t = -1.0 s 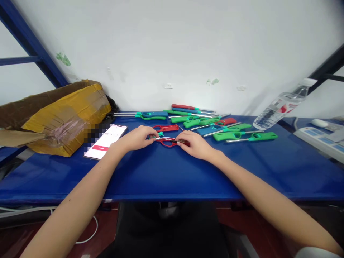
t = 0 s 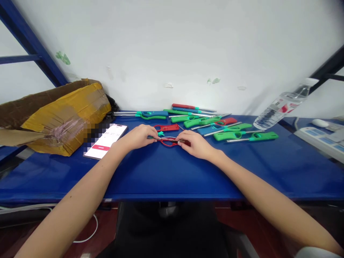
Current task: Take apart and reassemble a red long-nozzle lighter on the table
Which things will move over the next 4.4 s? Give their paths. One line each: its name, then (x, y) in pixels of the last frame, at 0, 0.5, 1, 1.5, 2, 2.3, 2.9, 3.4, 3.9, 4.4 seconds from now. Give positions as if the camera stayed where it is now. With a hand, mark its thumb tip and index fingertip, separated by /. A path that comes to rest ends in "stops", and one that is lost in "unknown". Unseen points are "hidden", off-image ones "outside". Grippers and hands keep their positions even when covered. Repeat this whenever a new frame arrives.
left hand: (157, 140)/(161, 141) (157, 140)/(160, 141) (158, 142)/(161, 140) (163, 144)/(167, 141) (166, 139)/(168, 140) (166, 139)/(167, 141) (164, 139)/(165, 140) (164, 139)/(165, 140) (165, 140)/(167, 141) (166, 139)/(168, 141)

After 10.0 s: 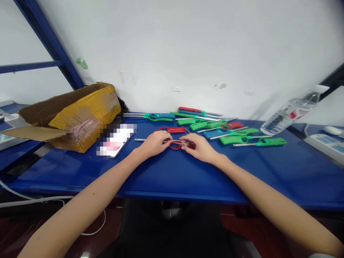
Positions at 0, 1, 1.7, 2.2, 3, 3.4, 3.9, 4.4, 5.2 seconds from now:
left hand: (171, 141)/(172, 142) (170, 141)/(171, 142) (173, 147)/(176, 143) (173, 147)/(177, 144) (175, 146)/(178, 142) (176, 148)/(181, 144) (176, 148)/(181, 143) (176, 145)/(179, 145) (176, 142)/(178, 143)

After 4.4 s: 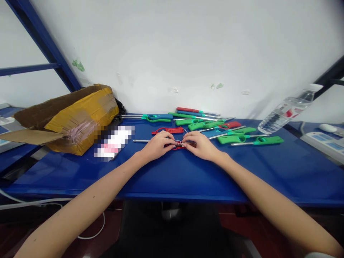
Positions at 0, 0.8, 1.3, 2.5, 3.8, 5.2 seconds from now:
left hand: (174, 145)/(177, 146) (174, 143)/(176, 144) (175, 144)/(177, 139) (175, 155)/(176, 146) (177, 152)/(177, 144) (177, 148)/(176, 146)

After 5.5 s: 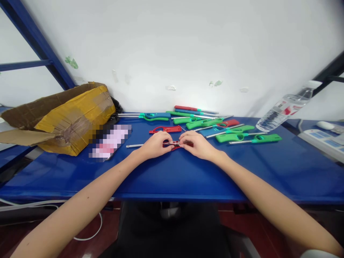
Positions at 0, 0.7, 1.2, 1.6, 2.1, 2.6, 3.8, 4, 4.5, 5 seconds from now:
left hand: (175, 147)/(173, 146) (151, 129)/(142, 122) (172, 142)/(171, 139) (174, 146)/(172, 144) (172, 146)/(173, 146) (171, 146)/(173, 148) (172, 145)/(173, 147) (172, 145)/(173, 148) (174, 146)/(174, 142) (173, 144)/(175, 146)

